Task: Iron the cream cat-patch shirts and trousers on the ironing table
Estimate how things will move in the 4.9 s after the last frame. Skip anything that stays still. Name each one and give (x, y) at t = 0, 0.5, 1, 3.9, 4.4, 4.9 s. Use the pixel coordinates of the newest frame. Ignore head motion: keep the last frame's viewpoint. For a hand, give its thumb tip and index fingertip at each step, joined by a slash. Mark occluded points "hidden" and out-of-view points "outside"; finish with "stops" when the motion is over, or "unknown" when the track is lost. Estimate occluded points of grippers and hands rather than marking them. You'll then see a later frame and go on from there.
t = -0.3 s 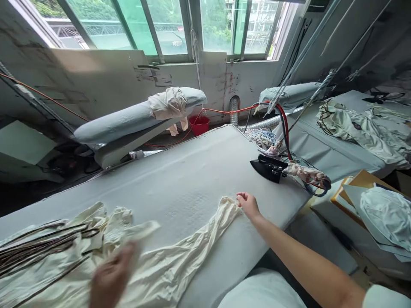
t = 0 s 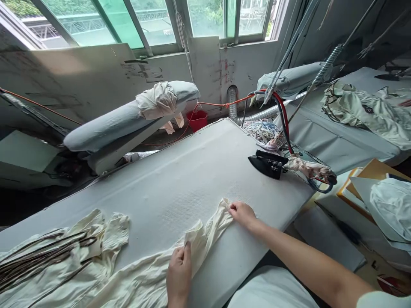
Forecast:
black steam iron: (268, 165) (268, 165) (262, 173) (279, 181) stops
cream cat-patch shirt: (157, 274) (179, 255) (192, 257) (177, 206) (171, 202) (194, 219)
left hand: (189, 240)/(191, 257) (251, 203)/(247, 196) (170, 244)/(170, 251) unknown
right hand: (228, 209)/(228, 211) (248, 193)/(249, 192) (254, 179)/(254, 177) (226, 156)/(226, 164) (235, 166)/(234, 171) (260, 216)/(259, 211)

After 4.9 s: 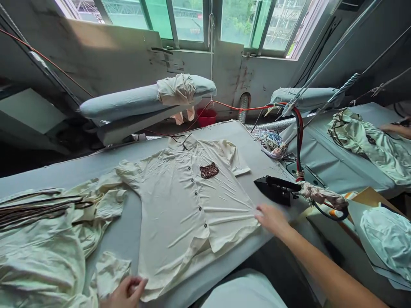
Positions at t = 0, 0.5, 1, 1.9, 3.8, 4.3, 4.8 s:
black steam iron: (276, 190) (276, 190) (272, 188) (224, 257) (267, 175) stops
cream cat-patch shirt: (189, 205) (193, 203) (195, 204) (198, 206) (189, 203) (190, 221) (191, 242)
left hand: (152, 276)/(147, 286) (213, 266)/(212, 272) (207, 251)/(204, 248) (136, 300)/(132, 293) (134, 245)/(140, 252) unknown
right hand: (254, 217)/(253, 213) (223, 230)/(218, 232) (269, 185)/(267, 180) (212, 270)/(218, 265) (244, 189)/(242, 182) unknown

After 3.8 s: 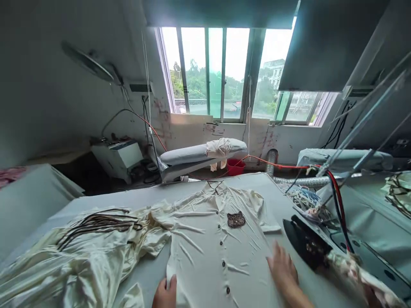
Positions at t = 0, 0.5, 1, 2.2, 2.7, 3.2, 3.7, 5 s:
black steam iron: (306, 241) (306, 241) (306, 241) (306, 241) (306, 241) (306, 241) (306, 241) (239, 295)
cream cat-patch shirt: (218, 248) (216, 273) (214, 305) (219, 294) (223, 305) (220, 298) (230, 296) outside

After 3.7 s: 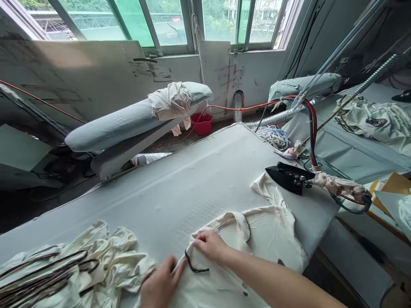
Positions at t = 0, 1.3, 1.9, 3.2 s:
black steam iron: (288, 178) (247, 252) (256, 240) (213, 247)
cream cat-patch shirt: (241, 261) (242, 279) (228, 289) outside
left hand: (184, 253)/(178, 261) (231, 205)/(226, 208) (231, 204)/(230, 202) (163, 297)/outside
right hand: (197, 244)/(197, 251) (251, 281)/(250, 265) (243, 247)/(251, 243) (191, 249)/(200, 244)

